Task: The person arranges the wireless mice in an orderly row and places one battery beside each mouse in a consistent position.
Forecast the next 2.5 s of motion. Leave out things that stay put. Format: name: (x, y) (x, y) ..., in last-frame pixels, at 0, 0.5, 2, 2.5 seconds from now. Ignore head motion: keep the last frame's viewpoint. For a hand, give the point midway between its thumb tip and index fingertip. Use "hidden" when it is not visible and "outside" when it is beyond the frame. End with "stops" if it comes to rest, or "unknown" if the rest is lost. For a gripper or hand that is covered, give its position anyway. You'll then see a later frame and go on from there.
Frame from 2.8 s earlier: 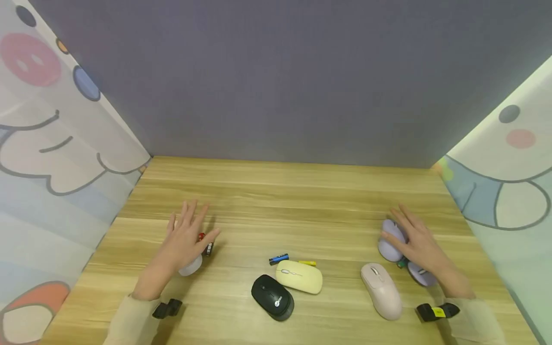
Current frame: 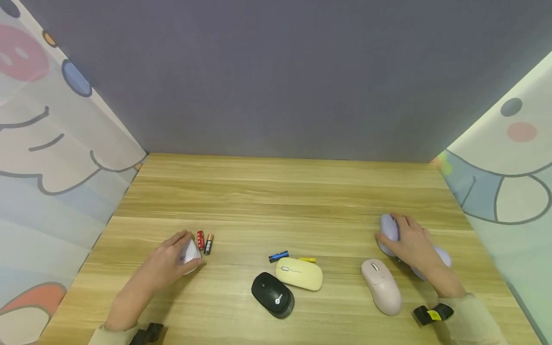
small lavender wireless mouse: (391, 235) (386, 229) (367, 192) (358, 186)
right hand: (390, 227) (386, 221) (365, 184) (356, 178)

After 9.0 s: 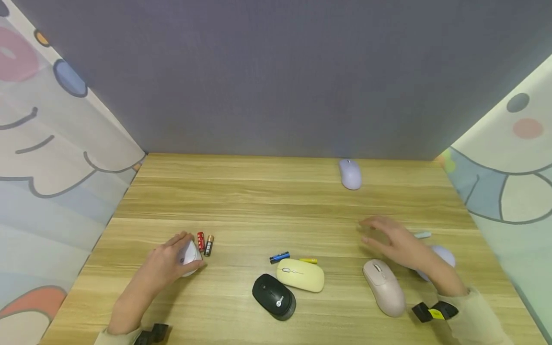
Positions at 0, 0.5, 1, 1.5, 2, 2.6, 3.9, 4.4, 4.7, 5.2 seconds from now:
pale pink wireless mouse: (384, 287) (384, 287) (384, 287) (384, 287) (384, 286) (379, 271) (353, 231) (340, 217) (335, 209) (328, 201)
right hand: (364, 235) (365, 254) (366, 266) (367, 274) (369, 281) (366, 266) (346, 226) (335, 210) (330, 202) (322, 192)

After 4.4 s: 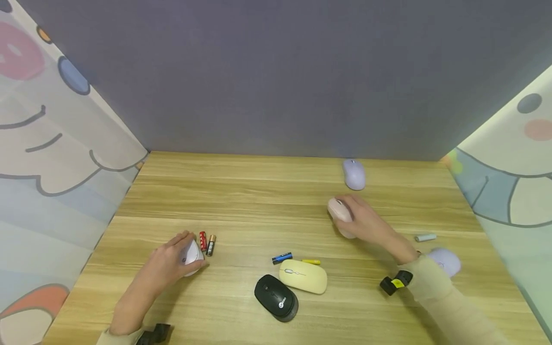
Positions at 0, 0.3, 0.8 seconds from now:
pale pink wireless mouse: (343, 218) (339, 210) (331, 201)
right hand: (338, 211) (334, 202) (326, 192)

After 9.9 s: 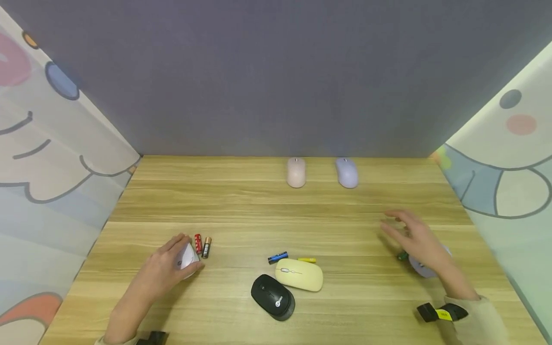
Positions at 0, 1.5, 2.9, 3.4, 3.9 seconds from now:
white wireless mouse: (186, 260) (183, 257) (179, 248) (191, 226) (200, 206)
left hand: (189, 256) (181, 254) (176, 245) (190, 222) (198, 202)
right hand: (388, 222) (415, 246) (419, 250) stops

